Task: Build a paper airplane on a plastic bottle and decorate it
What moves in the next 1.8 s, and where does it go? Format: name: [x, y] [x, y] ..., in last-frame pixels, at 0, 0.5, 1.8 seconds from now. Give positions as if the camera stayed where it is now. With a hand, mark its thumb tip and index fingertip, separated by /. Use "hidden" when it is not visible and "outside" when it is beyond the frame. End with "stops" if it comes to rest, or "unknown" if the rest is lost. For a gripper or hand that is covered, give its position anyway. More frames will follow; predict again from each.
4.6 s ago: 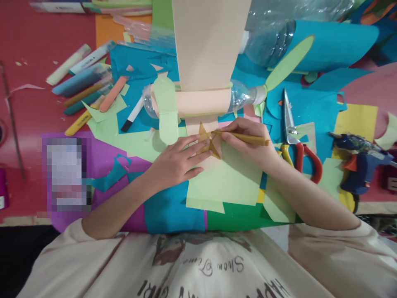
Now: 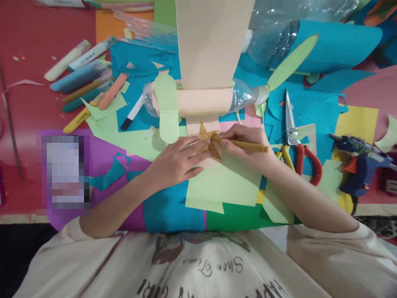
mustard-yellow marker pen: [242, 145] [245, 143] [256, 135]
left hand: [201, 167]/[209, 154] [202, 167]/[210, 153] [197, 159]/[203, 151]
right hand: [221, 142]/[222, 147] [223, 139]/[226, 144] [228, 129]/[230, 129]

